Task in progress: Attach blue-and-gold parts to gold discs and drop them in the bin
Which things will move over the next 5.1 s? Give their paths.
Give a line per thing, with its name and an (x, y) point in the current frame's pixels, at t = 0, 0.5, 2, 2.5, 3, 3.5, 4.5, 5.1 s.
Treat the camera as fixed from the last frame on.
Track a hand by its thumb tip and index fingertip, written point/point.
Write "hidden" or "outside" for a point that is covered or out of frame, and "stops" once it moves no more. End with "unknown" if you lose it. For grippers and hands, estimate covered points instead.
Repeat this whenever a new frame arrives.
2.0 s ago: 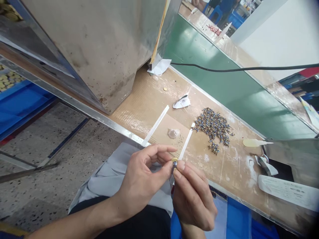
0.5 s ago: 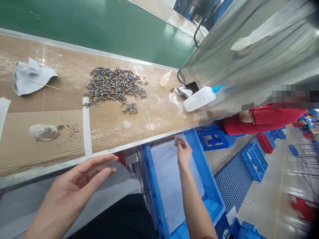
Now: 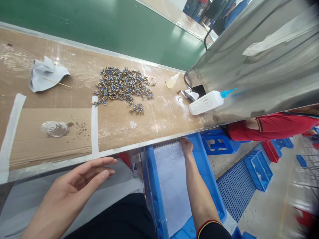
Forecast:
small blue-and-gold part: hidden hidden hidden hidden (74, 133) (10, 141) (8, 139) outside
left hand: (109, 174)/(110, 163) (100, 172)/(107, 164) unknown

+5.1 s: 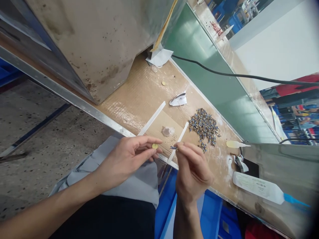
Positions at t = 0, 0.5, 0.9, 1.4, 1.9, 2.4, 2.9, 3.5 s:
gold disc: (155, 146) (159, 150) (159, 151) (159, 152) (160, 152) (161, 151) (163, 152) (166, 158)
small blue-and-gold part: (173, 147) (170, 152) (166, 154) (164, 154) (164, 153) (164, 152) (164, 156) (166, 162)
left hand: (160, 149)/(163, 144) (166, 154)/(168, 147) (166, 156)/(161, 151) (165, 156)/(160, 154) (165, 155)/(162, 153) (161, 155)/(165, 149) (159, 156)/(168, 151) (159, 159)/(169, 156)
right hand: (179, 150)/(179, 147) (175, 154)/(174, 152) (171, 157)/(172, 153) (169, 157)/(169, 155) (169, 159)/(167, 156) (170, 158)/(169, 154) (166, 163)/(168, 163) (172, 164)/(176, 158)

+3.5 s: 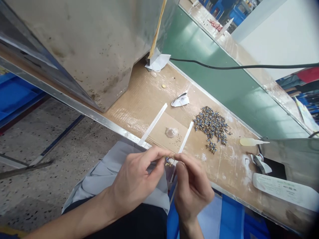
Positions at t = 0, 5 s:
left hand: (162, 159)/(171, 156) (31, 70)/(64, 118)

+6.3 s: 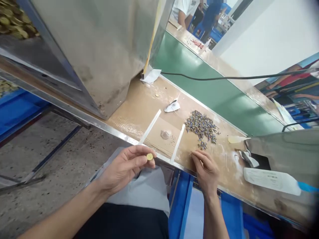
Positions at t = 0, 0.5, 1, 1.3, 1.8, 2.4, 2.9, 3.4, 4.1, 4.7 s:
gold disc: (150, 157) (150, 141) (148, 138) (148, 139) (149, 139) (149, 139) (154, 145) (155, 146) (157, 148) (161, 147)
small blue-and-gold part: hidden (174, 135) (168, 132) (167, 132) (170, 131) (173, 131) (159, 145) (158, 146) (159, 148) (161, 149)
left hand: (149, 158)/(151, 154) (150, 142)/(153, 138) (149, 137)/(152, 135) (149, 138)/(152, 135) (149, 138)/(152, 136) (151, 140)/(153, 136) (154, 144)/(155, 143) (156, 145)/(156, 144) (159, 148)/(159, 146) (163, 149)/(164, 148)
right hand: (194, 156)/(192, 154) (180, 137)/(177, 136) (175, 132)/(169, 132) (174, 132)/(168, 132) (175, 131)/(171, 131) (178, 133)/(174, 131) (165, 147)/(162, 146) (165, 148)/(161, 146) (169, 153)/(160, 149) (164, 161)/(159, 155)

